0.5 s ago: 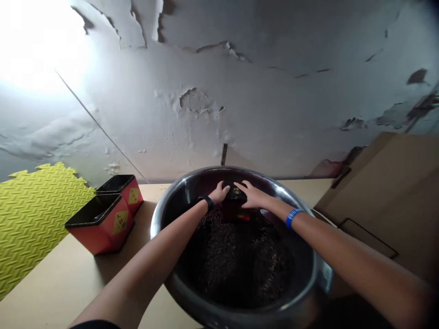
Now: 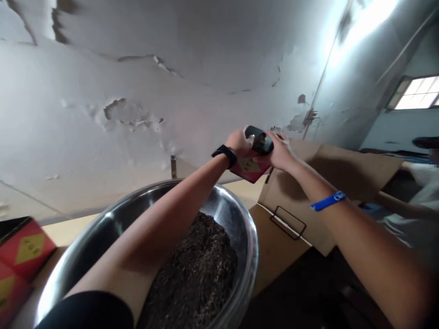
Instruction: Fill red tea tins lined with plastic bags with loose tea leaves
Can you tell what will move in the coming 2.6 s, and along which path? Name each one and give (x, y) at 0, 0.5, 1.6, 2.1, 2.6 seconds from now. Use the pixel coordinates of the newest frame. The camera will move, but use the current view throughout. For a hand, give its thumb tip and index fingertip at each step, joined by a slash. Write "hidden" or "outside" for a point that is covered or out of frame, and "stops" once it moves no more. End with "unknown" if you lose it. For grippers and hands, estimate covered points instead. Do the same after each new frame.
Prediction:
red tea tin with black lid: (252, 157) (261, 204) hidden hidden hidden
right hand: (254, 160)/(261, 134) (261, 198)/(268, 190) unknown

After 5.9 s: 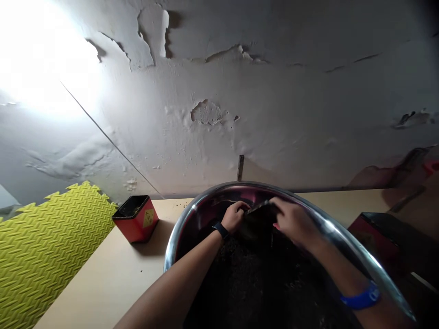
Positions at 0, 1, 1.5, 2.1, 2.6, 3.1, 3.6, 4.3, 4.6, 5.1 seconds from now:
red tea tin: (259, 227) (241, 215) (244, 220) (250, 232) (253, 241) (255, 247) (257, 254) stops
black tin lid with gold underside: (261, 209) (262, 230) (243, 283) (281, 258) stops
clear plastic bag: hidden hidden hidden hidden hidden (259, 222) (256, 227) (255, 226) (254, 223) (250, 230)
left hand: (241, 213)/(251, 210) (220, 204)/(228, 195) (222, 207)/(232, 197) (230, 213)/(240, 206) (241, 220)/(252, 213) (242, 217)/(250, 213) (245, 213)/(251, 215) (241, 214)/(243, 215) (234, 213)/(240, 210) (250, 225)/(246, 215)
right hand: (280, 209)/(272, 204) (271, 231)/(264, 227) (253, 265)/(244, 254) (285, 209)/(283, 208) (255, 230)/(249, 229) (268, 210)/(267, 218) (267, 233)/(258, 235) (263, 231)/(262, 223) (270, 225)/(268, 224) (259, 228)/(254, 226)

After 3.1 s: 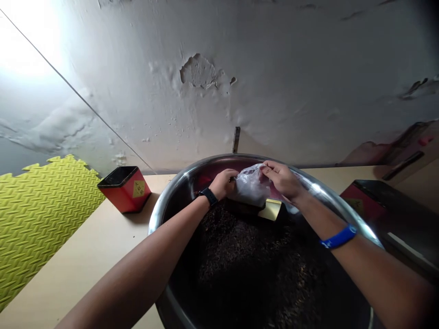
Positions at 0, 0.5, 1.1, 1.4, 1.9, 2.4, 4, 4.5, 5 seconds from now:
clear plastic bag: (251, 185) (248, 190) (247, 190) (246, 187) (242, 194) (249, 191) (247, 179) (243, 183) (246, 183)
left hand: (235, 182)/(243, 179) (237, 176)/(243, 179) (233, 178)/(236, 179) (226, 178)/(233, 175) (242, 189)/(238, 181) (233, 181)/(230, 184) (229, 179)/(228, 178) (230, 191)/(225, 180) (226, 176)/(227, 181)
right hand: (261, 169)/(260, 178) (259, 196)/(250, 198) (256, 195)/(255, 188) (262, 188)/(261, 188) (251, 192)/(246, 191) (268, 180)/(259, 178) (265, 181)/(264, 181) (260, 194)/(256, 187) (261, 178)/(258, 179)

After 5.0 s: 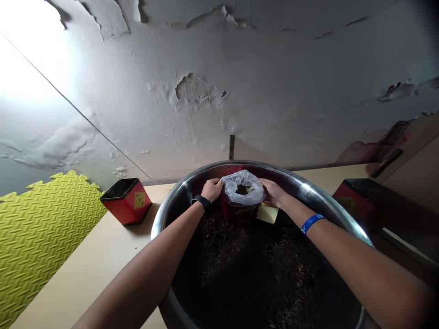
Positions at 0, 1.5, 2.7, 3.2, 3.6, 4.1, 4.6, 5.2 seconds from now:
red tea tin: (240, 206) (242, 218) (239, 211) (235, 217) (233, 216) (230, 203) (243, 202) (238, 208)
clear plastic bag: (242, 188) (248, 202) (244, 195) (254, 204) (252, 201) (244, 193) stops
left hand: (222, 182)/(224, 187) (232, 199)/(231, 199) (231, 213)/(232, 211) (244, 196)/(245, 195) (235, 192)/(238, 195) (231, 186)/(237, 184) (231, 189)/(237, 187) (231, 189)/(237, 188)

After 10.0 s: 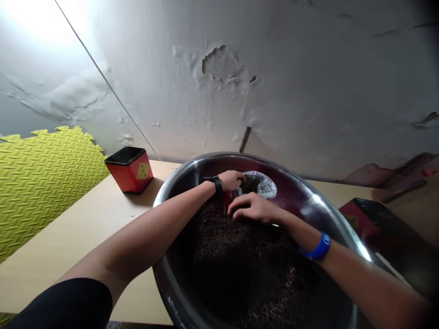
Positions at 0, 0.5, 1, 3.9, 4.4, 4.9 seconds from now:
right hand: (235, 215)/(230, 214) (233, 208)/(228, 203) (237, 277)/(224, 273) (248, 188)/(243, 188) (229, 239)/(227, 228) (248, 302)/(223, 278)

